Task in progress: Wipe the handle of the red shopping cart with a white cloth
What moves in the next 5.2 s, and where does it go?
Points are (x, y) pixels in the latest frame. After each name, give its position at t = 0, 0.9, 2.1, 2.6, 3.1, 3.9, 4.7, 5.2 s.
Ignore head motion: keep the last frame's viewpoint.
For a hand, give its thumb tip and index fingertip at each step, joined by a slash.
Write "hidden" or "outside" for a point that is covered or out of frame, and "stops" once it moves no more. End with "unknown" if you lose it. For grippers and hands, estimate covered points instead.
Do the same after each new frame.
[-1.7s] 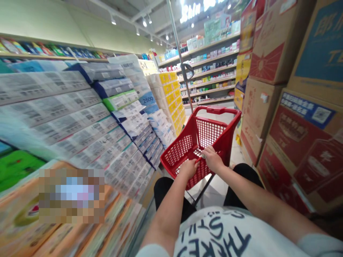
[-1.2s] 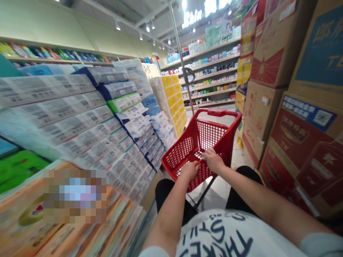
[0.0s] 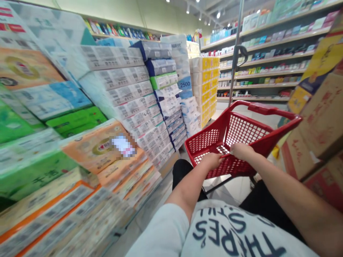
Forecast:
white cloth: (232, 150) (230, 151) (229, 160) (222, 163) (215, 166) (212, 164) (221, 151) (225, 157)
left hand: (224, 160)/(221, 160) (223, 159)/(220, 159) (223, 154)/(220, 157) (223, 155)/(219, 158) (221, 153)/(218, 156) (205, 141)/(212, 152) (217, 154)/(214, 145) (218, 155)/(214, 145)
right hand: (233, 154)/(232, 156) (235, 155)/(230, 155) (231, 167)/(223, 163) unknown

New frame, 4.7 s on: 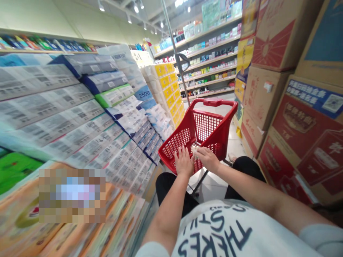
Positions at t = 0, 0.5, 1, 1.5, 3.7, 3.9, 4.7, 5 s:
red shopping cart: (198, 138) (198, 138) (198, 136) (198, 136) (210, 143) (210, 141) stops
white cloth: (195, 151) (201, 156) (201, 151) (198, 146) (200, 155) (199, 154) (199, 153) (198, 144)
left hand: (193, 156)/(188, 148) (194, 157)/(188, 148) (194, 158)/(192, 150) (191, 156)/(190, 150) (191, 150)/(191, 150) (191, 150)/(191, 149) (191, 150)/(191, 149) (200, 155)/(199, 143)
right hand: (198, 157)/(193, 155) (199, 159)/(197, 159) (204, 156)/(201, 156) (203, 148)/(197, 142) (201, 157)/(196, 156) (202, 160)/(197, 158) (202, 157)/(194, 153) (203, 150)/(193, 139)

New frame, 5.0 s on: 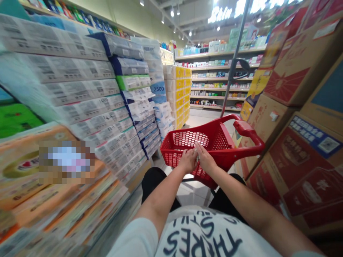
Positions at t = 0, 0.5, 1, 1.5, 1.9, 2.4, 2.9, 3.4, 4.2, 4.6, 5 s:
left hand: (196, 159)/(199, 148) (194, 153)/(195, 149) (199, 155)/(203, 147) (196, 153)/(199, 148) (193, 154)/(196, 149) (193, 156)/(195, 145) (194, 158)/(196, 149) (198, 156)/(196, 147) (197, 153)/(194, 145) stops
right hand: (200, 155)/(194, 143) (212, 141)/(210, 134) (207, 148)/(208, 146) (201, 151)/(204, 147) (201, 151)/(202, 145) (201, 148)/(203, 146) stops

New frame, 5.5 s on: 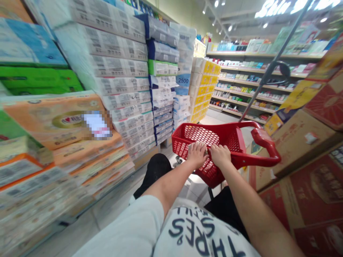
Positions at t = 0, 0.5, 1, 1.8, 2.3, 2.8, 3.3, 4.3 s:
white cloth: (203, 148) (195, 146) (200, 147) (192, 145) (202, 148) (198, 147) (202, 149) (197, 146)
left hand: (206, 153)/(204, 144) (202, 151)/(199, 143) (203, 152)/(201, 144) (201, 148)/(197, 143) (206, 152)/(203, 144) (204, 152)/(202, 144) (205, 152)/(204, 145) (202, 150)/(200, 143)

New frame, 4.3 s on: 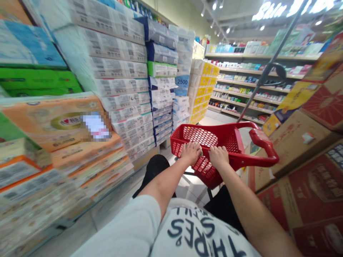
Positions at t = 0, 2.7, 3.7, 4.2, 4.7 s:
white cloth: (197, 147) (202, 157) (203, 159) (205, 164) hidden
left hand: (201, 151)/(200, 144) (201, 152)/(201, 151) (201, 149)/(203, 147) stops
right hand: (209, 150)/(212, 152) (201, 168)/(201, 156) (201, 166)/(197, 162) (205, 168)/(200, 165) unknown

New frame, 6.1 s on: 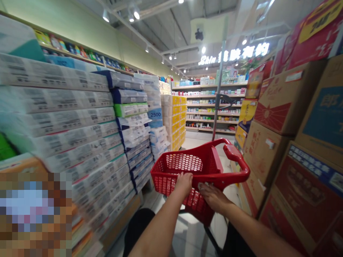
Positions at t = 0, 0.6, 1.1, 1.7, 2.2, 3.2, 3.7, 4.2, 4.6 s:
white cloth: (201, 186) (199, 188) (201, 184) (201, 182) (206, 197) (206, 203) (206, 203) (204, 190) (209, 191)
right hand: (204, 193)/(197, 191) (200, 200)/(195, 198) (200, 195)/(194, 190) (203, 189)/(197, 186) (206, 199)/(202, 198) (208, 212)/(203, 210) (206, 211)/(202, 208) (204, 191)/(197, 185) (209, 194)/(203, 188)

